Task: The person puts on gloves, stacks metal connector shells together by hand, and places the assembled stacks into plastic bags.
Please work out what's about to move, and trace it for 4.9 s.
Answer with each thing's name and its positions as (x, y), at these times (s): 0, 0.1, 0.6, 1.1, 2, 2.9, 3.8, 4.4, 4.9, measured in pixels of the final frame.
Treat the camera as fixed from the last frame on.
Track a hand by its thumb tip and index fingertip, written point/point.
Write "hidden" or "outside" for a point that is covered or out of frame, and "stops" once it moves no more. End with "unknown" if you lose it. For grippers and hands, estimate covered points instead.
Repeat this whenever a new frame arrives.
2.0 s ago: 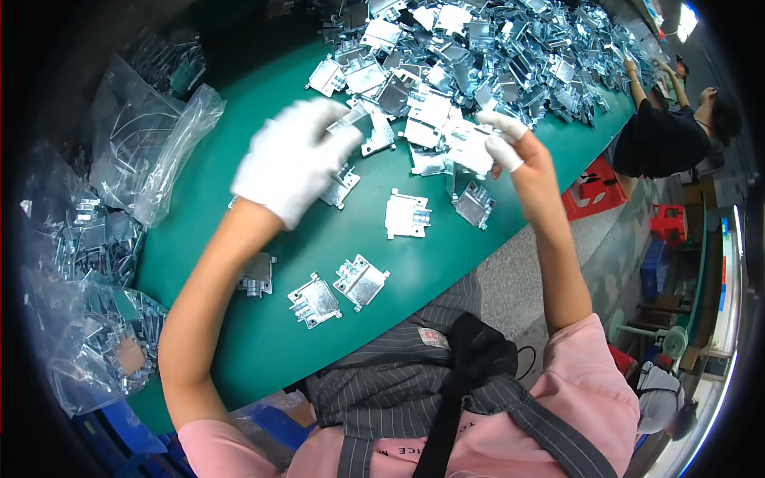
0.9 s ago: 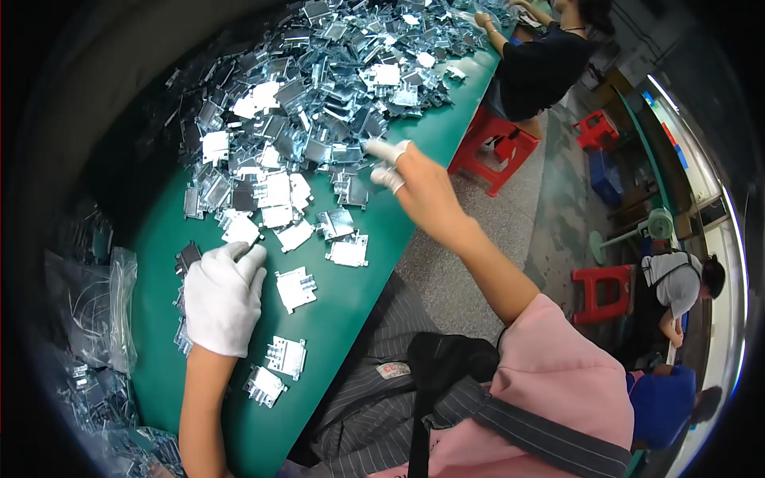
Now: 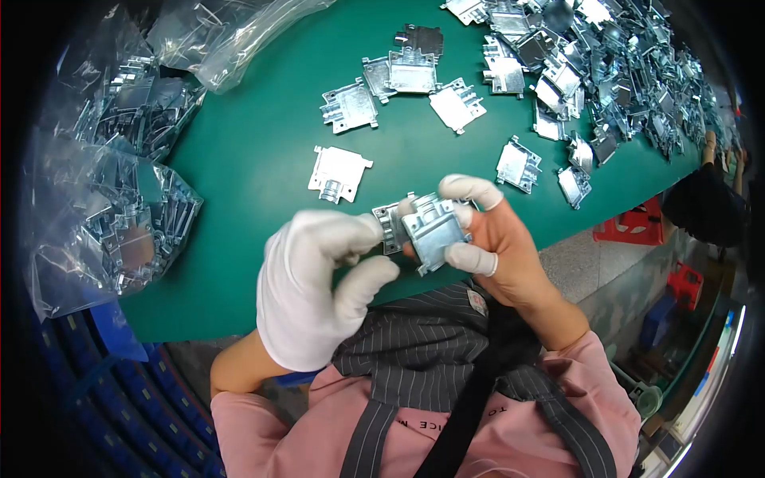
metal connector shell stack: (436, 233) (430, 222) (434, 200) (439, 184) (439, 184) (439, 184) (440, 178) (353, 215) (288, 245)
metal connector shell: (458, 221) (458, 221) (458, 221) (458, 221) (458, 221) (458, 221) (458, 221) (462, 212) (466, 205)
left hand: (390, 254)/(378, 235) (383, 238)/(382, 231) (333, 227)/(341, 226) (203, 211)/(235, 194) (196, 209)/(235, 190) (190, 216)/(223, 196) (204, 210)/(271, 200) (265, 191)/(331, 186) (232, 190)/(368, 162)
right hand: (451, 257)/(435, 185) (452, 261)/(439, 165) (452, 244)/(447, 149) unknown

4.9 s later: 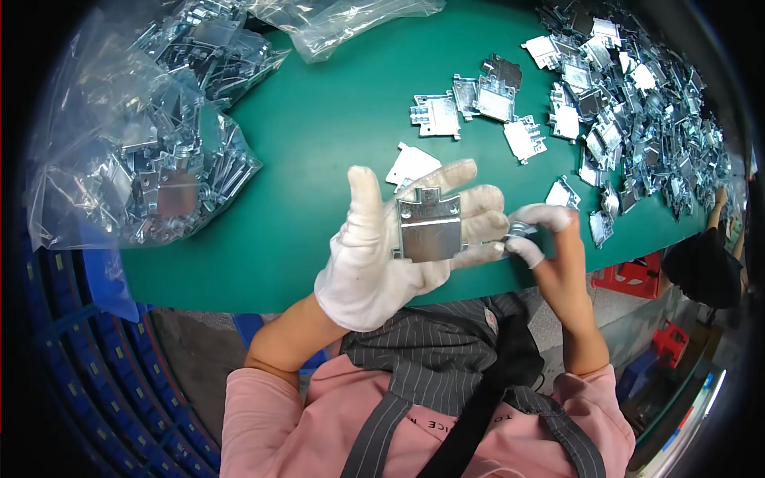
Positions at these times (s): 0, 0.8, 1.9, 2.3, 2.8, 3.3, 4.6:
metal connector shell stack: (429, 225) (423, 214) (397, 237) (404, 211) (402, 203) (401, 204) (407, 209)
metal connector shell: (519, 227) (503, 200) (498, 193) stops
left hand: (347, 158)/(470, 170) (349, 156)/(456, 163) (434, 224)/(452, 173) (435, 209)/(451, 183) (437, 205)/(450, 184) (435, 209)/(449, 182) (444, 214)/(457, 188)
right hand: (511, 246)/(527, 206) (520, 236)/(512, 168) unknown

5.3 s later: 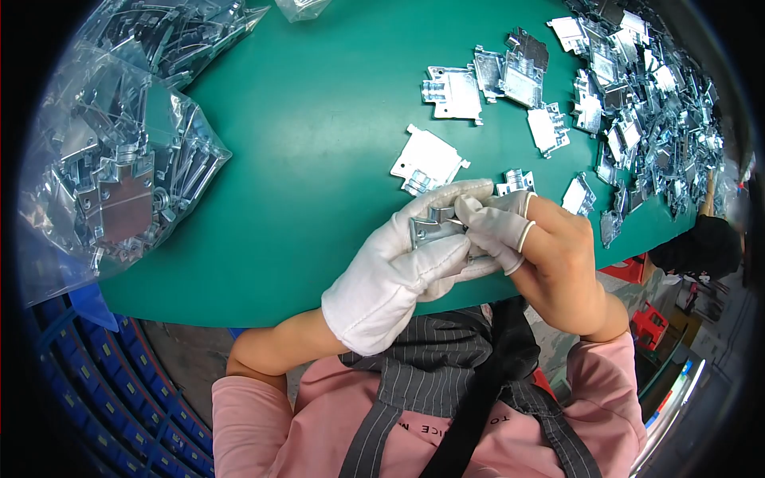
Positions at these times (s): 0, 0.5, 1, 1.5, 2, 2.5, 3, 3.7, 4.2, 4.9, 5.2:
metal connector shell stack: (438, 231) (451, 240) (430, 244) (436, 243) (422, 229) (455, 240) (437, 236) (443, 236) (445, 232) (414, 220) (438, 228)
metal connector shell: (547, 129) (547, 129) (547, 129) (537, 150) (510, 225) (450, 237) hidden hidden hidden hidden hidden
metal connector shell: (516, 183) (516, 183) (516, 183) (516, 183) (516, 189) (516, 194) (536, 235) (433, 226) hidden hidden hidden
metal connector shell: (480, 253) (480, 253) (480, 253) hidden hidden hidden hidden (533, 218) (442, 228) hidden hidden
metal connector shell: (427, 160) (427, 160) (427, 160) (427, 160) (427, 160) (427, 160) (427, 160) (427, 160) (427, 160) (542, 201) (438, 228)
left hand: (479, 237)/(479, 186) (494, 251)/(490, 194) (350, 173)/(476, 166) (371, 164)/(480, 167) (361, 167)/(438, 164) (399, 171)/(484, 173) (379, 170)/(464, 167) (362, 169)/(457, 153) (366, 182)/(458, 161) (325, 179)/(415, 142) (350, 197)/(433, 151)
right hand: (499, 248)/(469, 207) (642, 160)/(629, 104) unknown

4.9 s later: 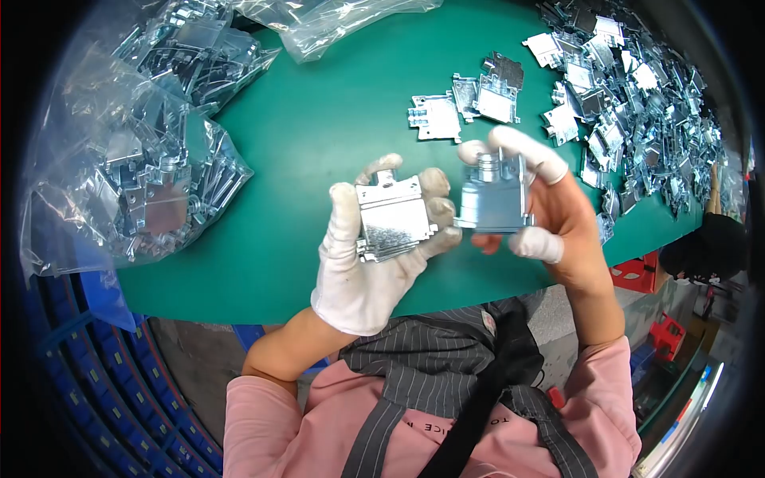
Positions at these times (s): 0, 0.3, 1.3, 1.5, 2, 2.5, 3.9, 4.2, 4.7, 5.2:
metal connector shell stack: (393, 217) (410, 221) (411, 226) (410, 239) (394, 227) (412, 237) (445, 261) (483, 317) (467, 297) (523, 257)
metal connector shell: (494, 194) (410, 221) hidden hidden hidden hidden hidden hidden hidden hidden
metal connector shell: (435, 117) (435, 117) (408, 222) hidden hidden hidden hidden hidden hidden hidden
metal connector shell: (496, 100) (496, 100) (496, 100) (497, 104) (482, 225) (422, 232) hidden hidden hidden hidden
metal connector shell: (466, 96) (466, 96) (466, 96) (470, 97) (450, 163) stops
left hand: (323, 185)/(394, 158) (339, 196)/(408, 164) (339, 215)/(411, 169) (322, 234)/(402, 165) (314, 208)/(367, 155) (350, 207)/(409, 161) (482, 272)/(448, 185) (482, 327)/(508, 270) (491, 348)/(432, 175) (469, 266)/(509, 81)
right hand: (516, 251)/(491, 133) (445, 141)/(425, 79) (454, 206)/(438, 108) (501, 114)/(495, 68) (499, 266)/(478, 165) (437, 307)/(446, 159) (437, 327)/(430, 225) (561, 352)/(512, 149) (448, 314)/(472, 258) (568, 265)/(486, 185)

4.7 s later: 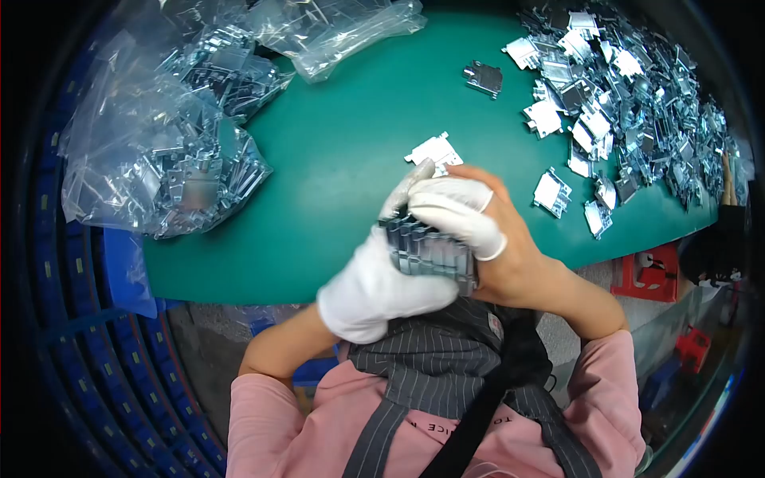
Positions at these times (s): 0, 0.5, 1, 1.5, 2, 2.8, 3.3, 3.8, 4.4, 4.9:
metal connector shell stack: (430, 251) (480, 215) (502, 122) hidden hidden hidden hidden hidden hidden hidden
metal connector shell: (434, 154) (434, 154) (434, 154) (434, 154) (434, 154) (459, 170) (450, 189) stops
metal connector shell: (551, 192) (551, 192) (551, 192) (551, 192) (551, 192) (551, 192) (551, 192) (551, 192) (518, 211) (470, 217)
metal connector shell stack: (598, 217) (598, 217) (598, 217) (598, 217) (598, 217) (598, 217) (532, 233) (497, 238) (441, 239) (437, 233)
clear plastic bag: (335, 33) (335, 33) (446, 52) (253, 109) (273, 63) (294, 70) stops
left hand: (447, 291)/(403, 157) (422, 215)/(410, 64) (428, 59)/(406, 53) outside (121, 19)/(148, 6) (450, 191)/(466, 158) (447, 282)/(474, 262) (432, 192)/(461, 214) (382, 160)/(469, 179) (402, 167)/(471, 183)
right hand: (424, 280)/(418, 203) (516, 213)/(447, 161) (555, 103)/(462, 71) (407, 2)/(367, 12) (189, 34)/(184, 12) (552, 176)/(548, 142) (549, 224)/(559, 176) (502, 266)/(501, 184) (515, 227)/(526, 191) (482, 252)/(488, 170)

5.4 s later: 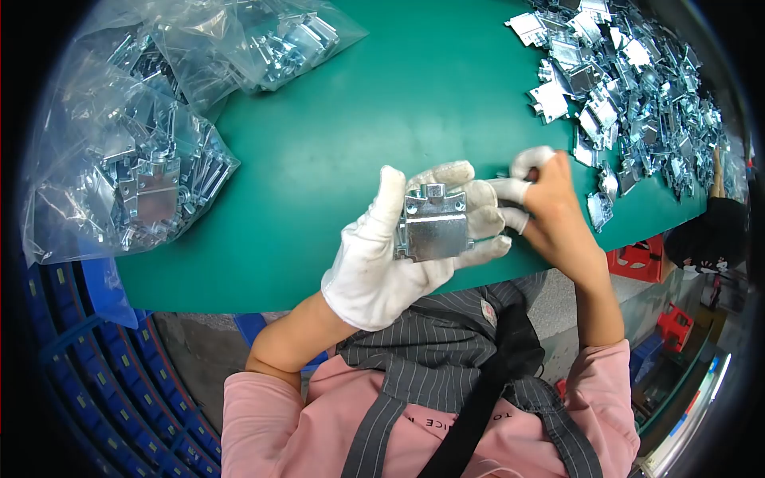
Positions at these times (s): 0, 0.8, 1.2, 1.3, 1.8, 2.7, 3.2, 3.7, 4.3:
metal connector shell: (461, 199) (481, 233) (459, 228) (442, 224) hidden hidden hidden hidden hidden
metal connector shell stack: (434, 223) (434, 238) (440, 229) (439, 225) (412, 211) (376, 202) (373, 202) (374, 201) (397, 217)
metal connector shell: hidden hidden hidden hidden (525, 90) (486, 76) stops
metal connector shell: hidden hidden hidden hidden (546, 132) (487, 178) (499, 158) (499, 158) (483, 207)
metal connector shell: hidden hidden hidden hidden hidden (504, 191) (534, 172) (534, 164) (534, 164)
left hand: (378, 162)/(464, 168) (412, 173)/(470, 188) (404, 168)/(468, 176) (393, 168)/(463, 171) (357, 156)/(427, 143) (327, 153)/(387, 140) (324, 154)/(384, 141) (335, 157)/(385, 142) (343, 166)/(415, 155)
right hand: (503, 211)/(501, 188) (485, 272)/(495, 178) (476, 287)/(492, 159) (529, 207)/(547, 127) (534, 157)/(563, 120) (496, 233)/(488, 148) (551, 178)/(553, 144) (591, 152)/(567, 107) (496, 254)/(483, 166)

